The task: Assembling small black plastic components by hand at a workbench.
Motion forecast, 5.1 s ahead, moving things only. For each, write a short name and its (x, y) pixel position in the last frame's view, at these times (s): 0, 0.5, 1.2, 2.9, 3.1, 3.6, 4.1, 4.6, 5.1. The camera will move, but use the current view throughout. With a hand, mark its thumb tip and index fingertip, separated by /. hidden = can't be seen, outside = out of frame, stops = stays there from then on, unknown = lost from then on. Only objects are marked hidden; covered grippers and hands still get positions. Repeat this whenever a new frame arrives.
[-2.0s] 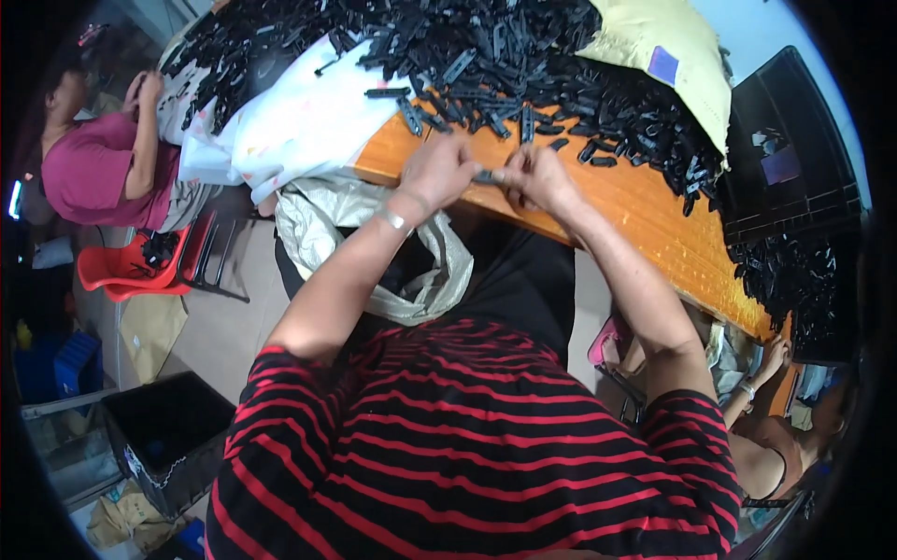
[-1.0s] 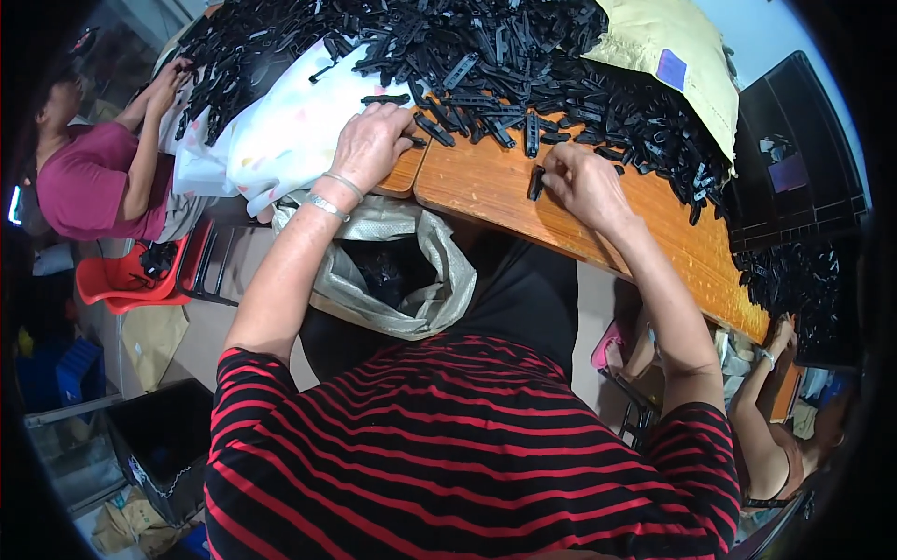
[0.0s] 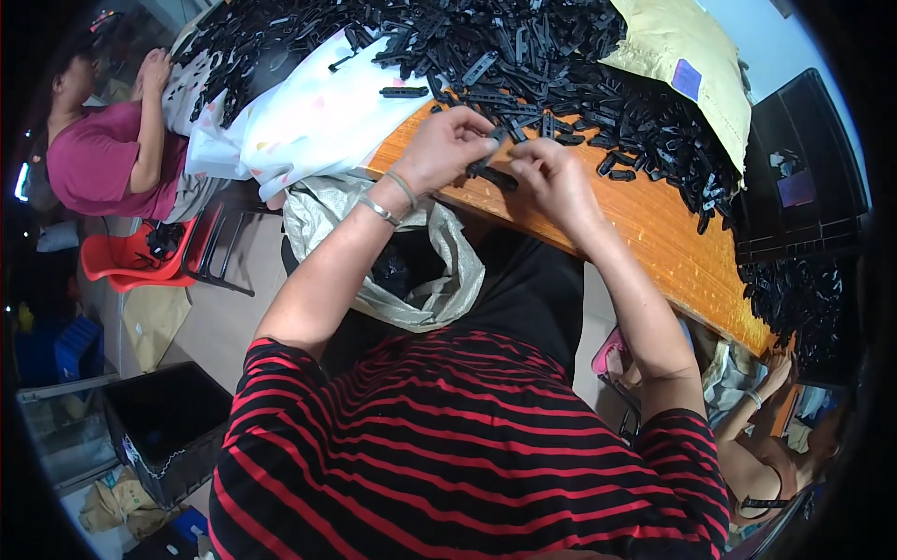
black slotted plastic strip: (486, 151) (449, 163) (492, 174) hidden hidden hidden hidden hidden hidden
black slotted plastic strip: (446, 123) (446, 123) (446, 123) (446, 123) (450, 126) (483, 148) (509, 170) (509, 168) hidden
small black plastic clip: hidden hidden hidden (602, 153) (573, 176) (502, 171) (507, 178) (509, 175) hidden
left hand: (494, 147)/(492, 135) (452, 152)/(451, 141) (501, 160)/(497, 136) (417, 172)/(420, 161) (435, 127)/(442, 116) (473, 148)/(468, 142) (505, 153)/(497, 156) (502, 160)/(484, 157) (403, 225)/(394, 219)
right hand: (515, 155)/(513, 149) (504, 179)/(502, 170) (503, 145)/(504, 146) (613, 160)/(606, 149) (586, 175)/(575, 161) (518, 168)/(522, 148) (523, 166)/(529, 174) (514, 162)/(533, 173) (606, 166)/(610, 156)

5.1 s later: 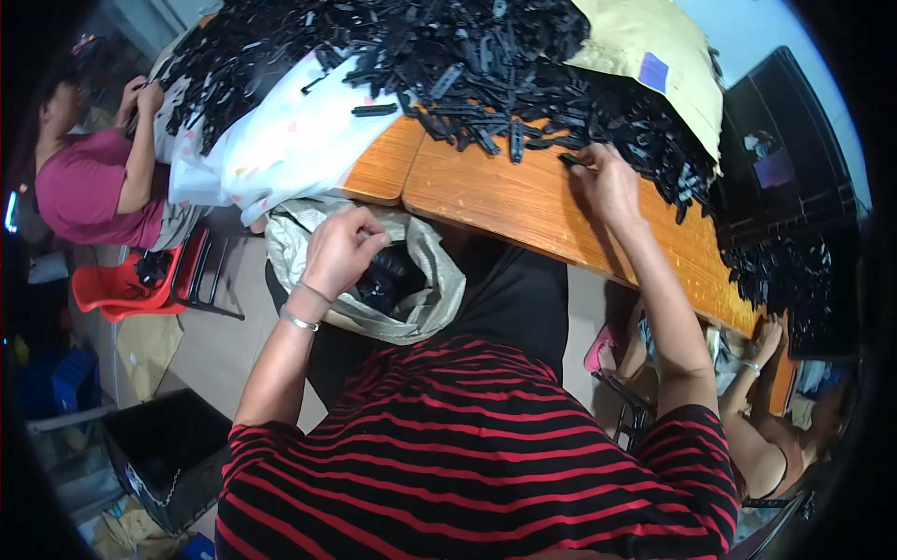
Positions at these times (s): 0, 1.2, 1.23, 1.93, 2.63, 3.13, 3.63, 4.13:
black slotted plastic strip: (484, 139) (500, 172) (498, 179) (496, 181) hidden hidden hidden hidden
small black plastic clip: (573, 160) (496, 188) (496, 188) (496, 187) hidden hidden hidden hidden
small black plastic clip: (597, 172) (597, 172) (597, 172) (597, 172) (588, 164) (499, 190) stops
black slotted plastic strip: hidden hidden hidden hidden hidden (449, 138) (499, 166) (505, 188)
left hand: (384, 239)/(375, 234) (487, 147)/(484, 143) (487, 151)/(484, 146) (485, 173)/(469, 172) (419, 177)/(420, 167) (443, 140)/(441, 131) (506, 172)/(497, 156) (496, 178)/(486, 176)
right hand: (581, 167)/(585, 157) (517, 166)/(511, 171) (516, 172)/(511, 177) (510, 175)/(518, 183) (598, 176)/(589, 160) (518, 196)/(522, 190) (521, 160)/(519, 162) (517, 179)/(522, 186)

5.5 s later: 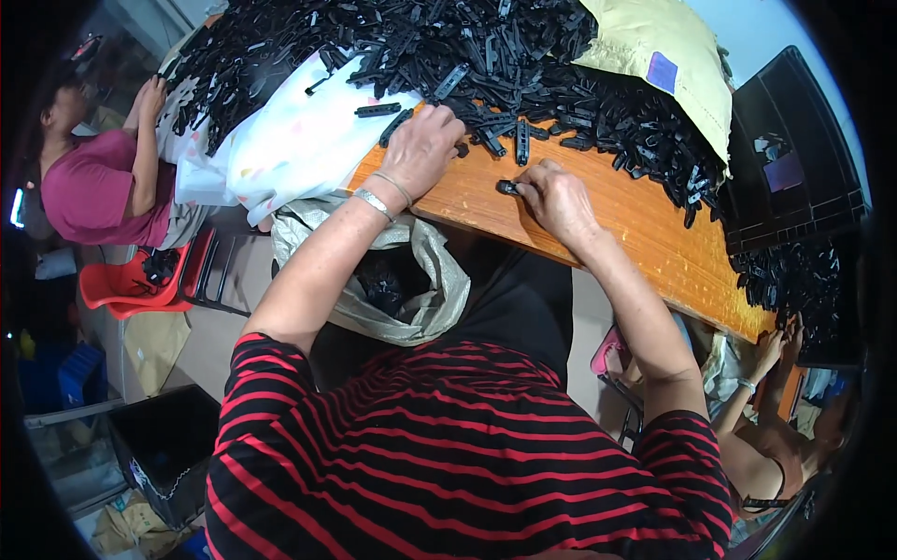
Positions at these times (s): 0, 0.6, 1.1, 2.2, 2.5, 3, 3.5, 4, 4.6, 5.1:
black slotted plastic strip: (458, 148) (518, 170) (519, 185) hidden hidden hidden hidden hidden hidden hidden
black slotted plastic strip: (492, 141) (492, 141) (492, 141) (492, 141) (487, 141) (485, 160) (504, 176) (519, 186) (505, 194) hidden
small black plastic clip: hidden hidden hidden hidden (584, 160) (514, 192) (517, 189) (516, 193) (503, 202) hidden
left hand: (454, 146)/(454, 138) (512, 147)/(504, 145) (507, 171)/(498, 170) (473, 158)/(476, 146) (492, 149)/(486, 141) (474, 161)/(471, 151) (506, 159)/(510, 163) (508, 172)/(498, 170) (483, 185)/(467, 182) (487, 174)/(474, 169)
right hand: (524, 186)/(527, 180) (533, 164)/(533, 175) (528, 179)/(535, 188) (566, 154)/(571, 144) (572, 169)/(580, 162) (532, 197)/(532, 187) (534, 171)/(535, 166) (531, 182)/(536, 189) (525, 190)/(532, 197) (543, 136)/(543, 128)

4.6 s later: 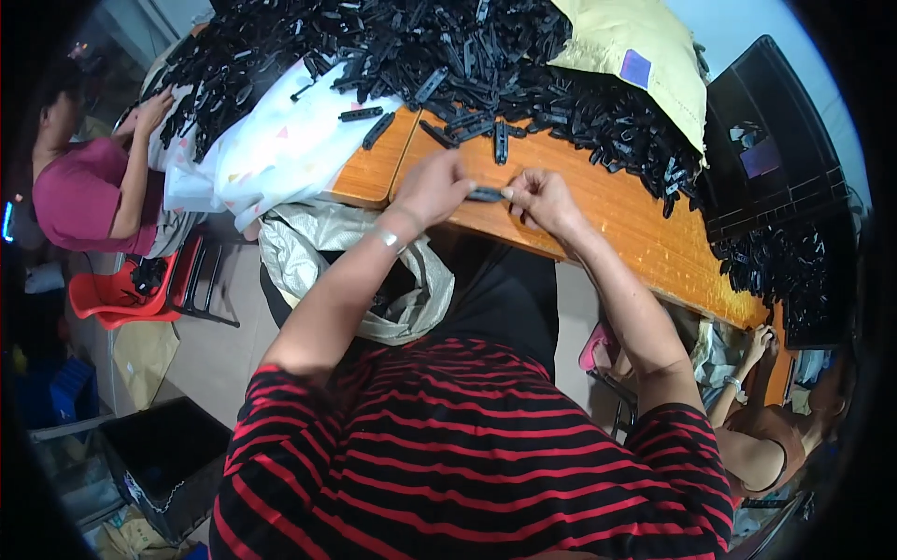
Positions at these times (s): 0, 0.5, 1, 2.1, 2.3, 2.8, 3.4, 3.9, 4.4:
black slotted plastic strip: (500, 141) (500, 141) (505, 145) (501, 182) (501, 184) (409, 247) hidden hidden hidden
small black plastic clip: hidden (522, 128) (536, 147) (500, 189) (500, 190) (407, 252) hidden hidden hidden
black slotted plastic strip: (436, 134) (436, 134) (436, 134) (436, 134) (436, 134) (436, 134) (425, 141) (460, 169) (509, 174)
small black plastic clip: hidden hidden hidden hidden hidden hidden (508, 160) (499, 182) (502, 183)
left hand: (464, 184)/(449, 181) (468, 172)/(455, 168) (495, 156)/(480, 160) (489, 172)/(478, 171) (488, 173)/(474, 172) (398, 231)/(392, 224) (429, 148)/(426, 138) (464, 165)/(457, 168) (501, 153)/(494, 148)
right hand: (506, 187)/(513, 194) (522, 134)/(522, 126) (533, 153)/(529, 136) (513, 175)/(518, 183) (511, 177)/(520, 186) (527, 167)/(533, 166) (515, 165)/(516, 153) (513, 173)/(516, 168) (520, 174)/(519, 180)

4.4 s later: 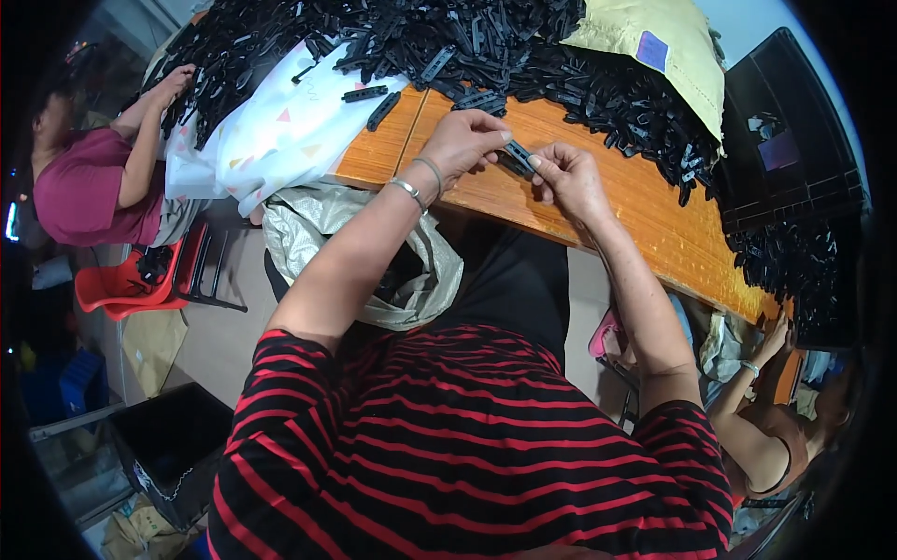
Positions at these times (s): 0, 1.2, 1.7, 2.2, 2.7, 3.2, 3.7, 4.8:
bunch of black plastic parts: hidden (588, 110) (530, 117) stops
small black plastic clip: hidden hidden hidden (532, 143) (551, 139) (487, 173) (472, 171) (482, 172)
black slotted plastic strip: hidden hidden (478, 114) (478, 114) (478, 114) (470, 118) (460, 115) (482, 166)
left hand: (512, 134)/(505, 129) (406, 184)/(401, 171) (474, 124)/(474, 116) (460, 129)/(459, 123) (462, 132)/(460, 124) (459, 130)/(456, 123) (446, 127)/(447, 116) (472, 157)/(461, 156)
right hand: (531, 155)/(531, 162) (586, 125)/(589, 91) (538, 131)/(539, 106) (521, 157)/(535, 136) (541, 149)/(563, 135) (492, 177)/(497, 169) (487, 164)/(489, 155) (492, 157)/(505, 165)

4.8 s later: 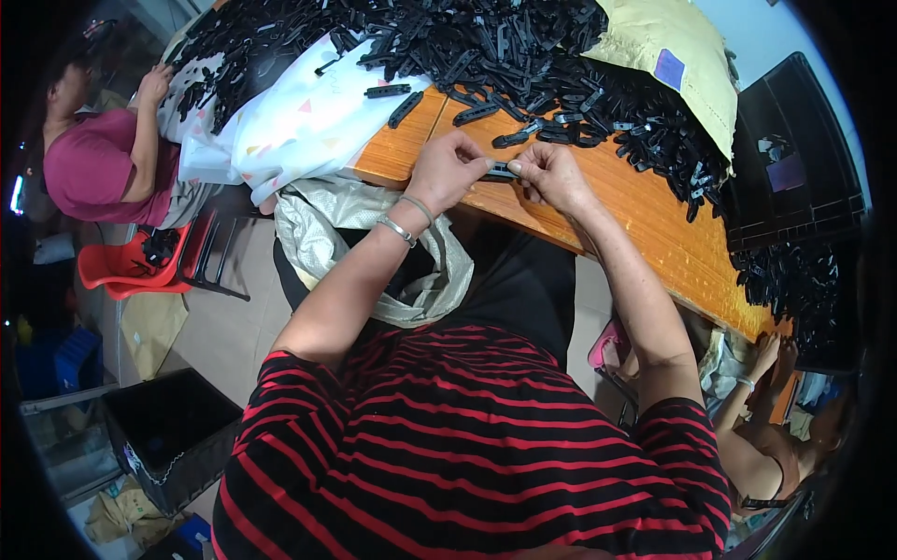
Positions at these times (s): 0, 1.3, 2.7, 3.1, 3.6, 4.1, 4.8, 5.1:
black slotted plastic strip: (475, 113) (477, 112) (511, 167) (503, 167) hidden hidden hidden hidden
small black plastic clip: hidden (510, 142) (508, 174) (502, 173) hidden hidden hidden hidden
black slotted plastic strip: (405, 109) (405, 109) (405, 109) (405, 109) (405, 109) (442, 123) (506, 162) (498, 166)
small black plastic clip: hidden hidden hidden hidden (549, 141) (493, 167) (503, 169) (495, 173)
left hand: (489, 161)/(478, 159) (469, 122)/(461, 111) (500, 158)/(492, 155) (487, 163)/(475, 159) (404, 139)/(395, 128) (435, 126)/(423, 118) (494, 154)/(483, 149) (489, 154)/(476, 152)
right hand: (508, 162)/(520, 171) (517, 148)/(521, 136) (521, 161)/(529, 171) (513, 167)/(530, 177) (530, 144)/(554, 146) (495, 174)/(500, 168) (514, 157)/(521, 168) (507, 158)/(519, 169)

